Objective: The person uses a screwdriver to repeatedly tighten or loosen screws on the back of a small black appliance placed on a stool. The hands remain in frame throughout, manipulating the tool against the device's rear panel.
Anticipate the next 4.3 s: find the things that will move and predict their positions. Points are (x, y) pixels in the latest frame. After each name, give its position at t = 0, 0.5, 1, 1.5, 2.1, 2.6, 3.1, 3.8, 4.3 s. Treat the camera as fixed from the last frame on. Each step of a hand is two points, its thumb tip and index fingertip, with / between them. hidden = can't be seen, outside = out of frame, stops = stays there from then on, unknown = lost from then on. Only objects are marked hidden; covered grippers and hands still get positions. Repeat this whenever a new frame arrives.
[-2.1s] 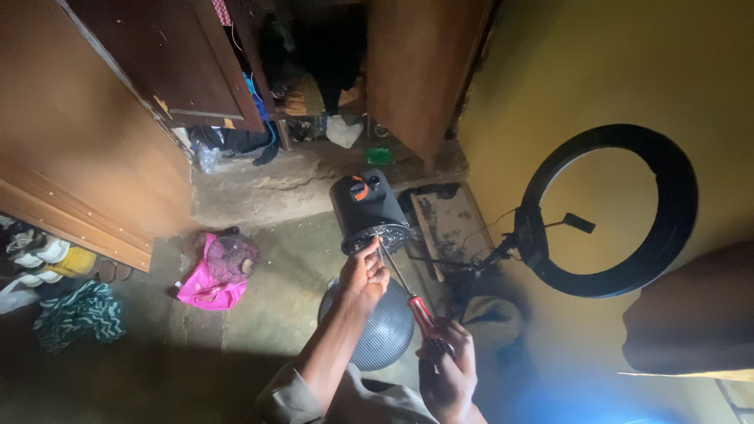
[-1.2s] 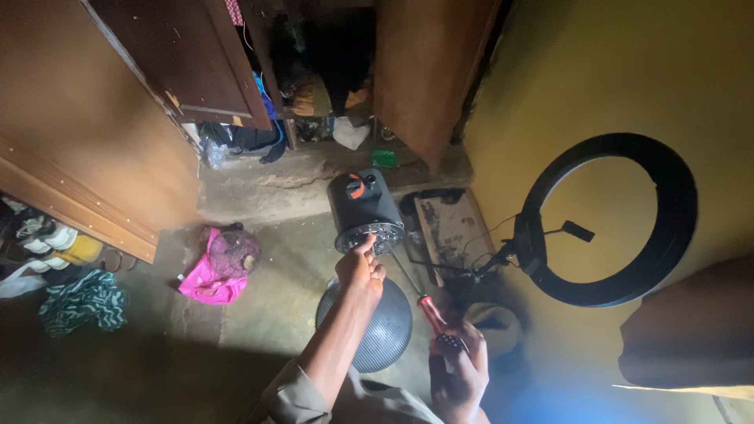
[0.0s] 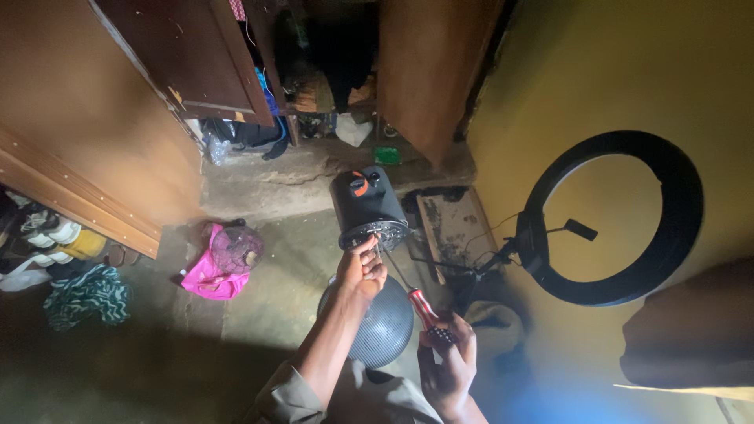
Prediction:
left hand: (372, 237)/(374, 239) (378, 235)/(384, 238) (378, 231)/(386, 231) stops
right hand: (423, 338)/(428, 335) (410, 343)/(422, 335) (408, 339)/(437, 328) (415, 336)/(442, 326) (418, 339)/(449, 319) (420, 341)/(457, 322) (415, 336)/(442, 332) (430, 330)/(462, 332) (421, 337)/(459, 327)

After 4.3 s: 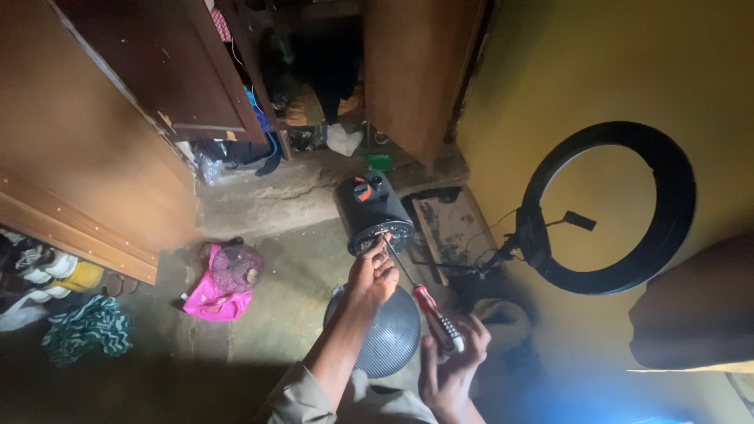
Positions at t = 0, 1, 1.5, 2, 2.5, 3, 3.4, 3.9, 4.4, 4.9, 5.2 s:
red-handled screwdriver: (421, 293) (421, 296) (423, 293) (420, 294) (424, 299) (450, 315) (458, 316) (384, 312) (359, 319) (366, 315) (369, 308)
black standing fan without blades: (373, 213) (374, 211) (374, 211) (375, 211) (375, 212) (374, 213) (371, 216) (372, 222) (380, 230) (376, 220) (372, 214)
left hand: (380, 236)/(385, 236) (379, 237)/(386, 234) (381, 238)/(385, 236) (381, 237)/(386, 237) (381, 239)/(385, 238) (381, 239)/(375, 247) (379, 249)/(385, 247) (367, 296)/(390, 306) (336, 296)/(356, 312) (354, 294)/(368, 310) (357, 287)/(372, 304)
right hand: (429, 339)/(467, 326) (436, 339)/(468, 326) (427, 336)/(462, 325) (434, 339)/(469, 328) (431, 337)/(457, 331) (459, 347)/(484, 342) (474, 346)/(507, 344) (423, 318)/(423, 314) (394, 264)/(387, 267) (388, 250)/(388, 253) (382, 242)/(383, 245)

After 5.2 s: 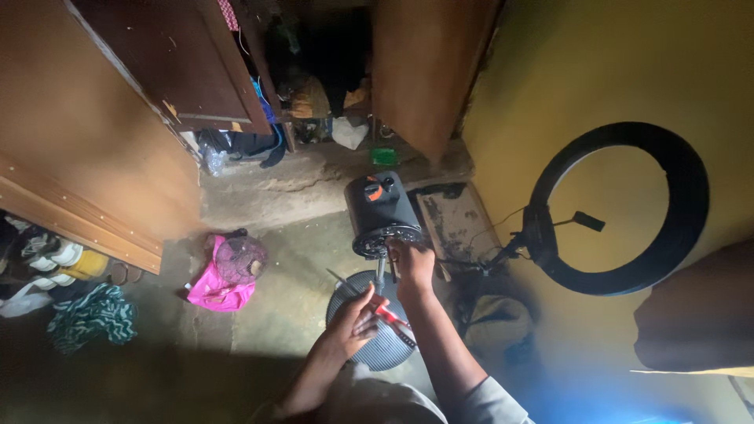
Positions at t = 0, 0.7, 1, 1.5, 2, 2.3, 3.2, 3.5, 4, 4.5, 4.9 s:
red-handled screwdriver: (378, 309) (403, 294) (401, 283) (400, 282) (402, 282) (401, 281) (402, 280) (400, 282) (398, 287) (386, 287) (382, 318)
left hand: (366, 288)/(381, 305) (393, 277)/(391, 291) (403, 283)/(402, 295) (399, 270)/(394, 286) (395, 273)/(393, 286) (395, 277)/(396, 285) (394, 268)/(403, 280) (390, 268)/(399, 281) (388, 272)/(401, 282) (384, 278)/(400, 285) (374, 289)/(390, 300)
right hand: (392, 243)/(393, 246) (394, 242)/(398, 250) (395, 246)/(397, 247) (401, 243)/(401, 239) (393, 240)/(396, 246) (388, 244)/(395, 245) (446, 345)/(444, 335) (457, 345)/(454, 335) (457, 336)/(453, 330) (416, 324)/(432, 287) (401, 350)/(393, 327)

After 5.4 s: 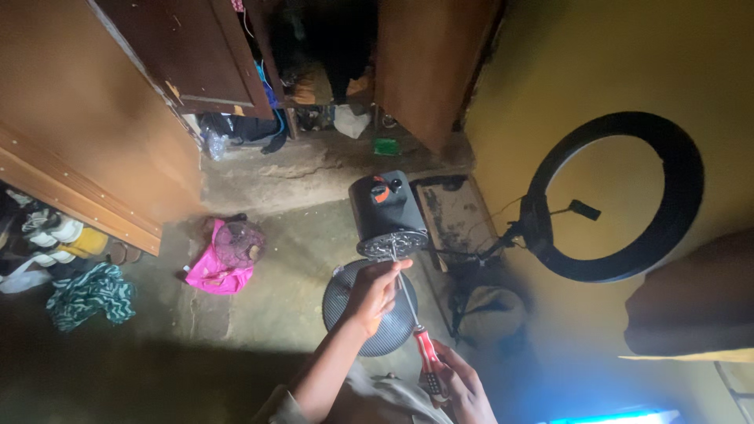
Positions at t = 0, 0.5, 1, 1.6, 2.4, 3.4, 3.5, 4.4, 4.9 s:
red-handled screwdriver: (419, 332) (403, 320) (398, 317) (397, 317) (390, 292) (403, 282) (400, 284) (396, 283) (393, 283)
black standing fan without blades: (388, 214) (388, 214) (391, 212) (391, 211) (387, 201) (393, 198) stops
left hand: (398, 265)/(410, 265) (386, 259)/(394, 254) (387, 254)/(393, 251) (384, 253)/(391, 250) (375, 237)/(384, 245) (380, 238)/(385, 249) (379, 239)/(386, 250) (377, 241)/(386, 247) (379, 241)/(392, 247)
right hand: (442, 365)/(430, 345) (421, 354)/(409, 335) (415, 349)/(402, 333) (411, 346)/(396, 332) (395, 322)/(391, 310) (396, 327)/(424, 317) (396, 324)/(418, 309) (399, 329)/(405, 312) (383, 334)/(404, 314)

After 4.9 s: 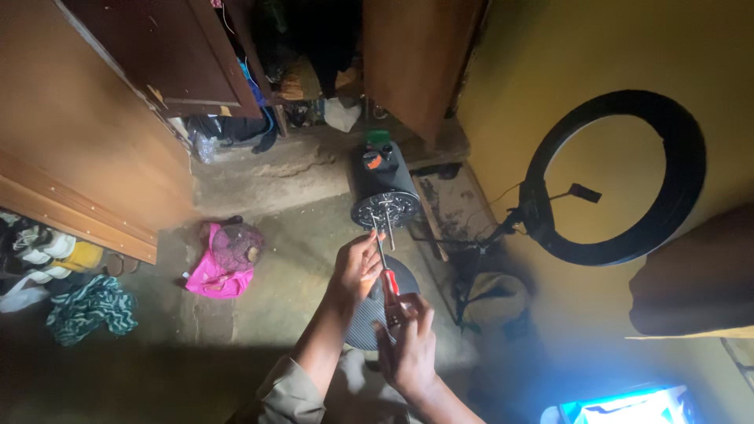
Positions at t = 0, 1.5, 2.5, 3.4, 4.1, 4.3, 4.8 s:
red-handled screwdriver: (386, 272) (389, 273) (395, 272) (402, 280) (406, 285) stops
left hand: (371, 231)/(385, 236) (364, 220)/(370, 221) (367, 223)/(370, 222) (365, 224)/(372, 224) (368, 225)/(376, 223) stops
right hand: (379, 324)/(399, 302) (382, 323)/(401, 293) (400, 312)/(417, 293) (413, 319)/(425, 308) (415, 324)/(423, 314) (417, 326)/(420, 315) (420, 325)/(426, 315)

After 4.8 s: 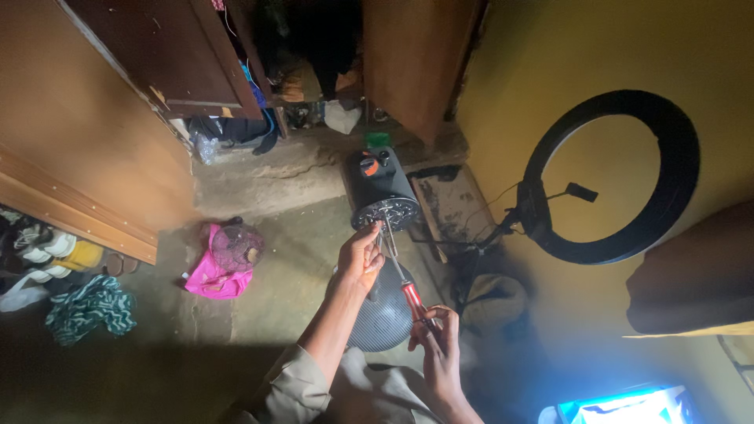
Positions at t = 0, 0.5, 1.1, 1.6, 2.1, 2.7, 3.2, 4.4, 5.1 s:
right hand: (421, 326)/(427, 316) (420, 327)/(428, 316) (420, 328)/(423, 313) (401, 329)/(402, 321) (421, 337)/(422, 329) (415, 334)/(419, 326) (416, 332)/(420, 326) (400, 335)/(411, 328) (402, 332)/(413, 327)

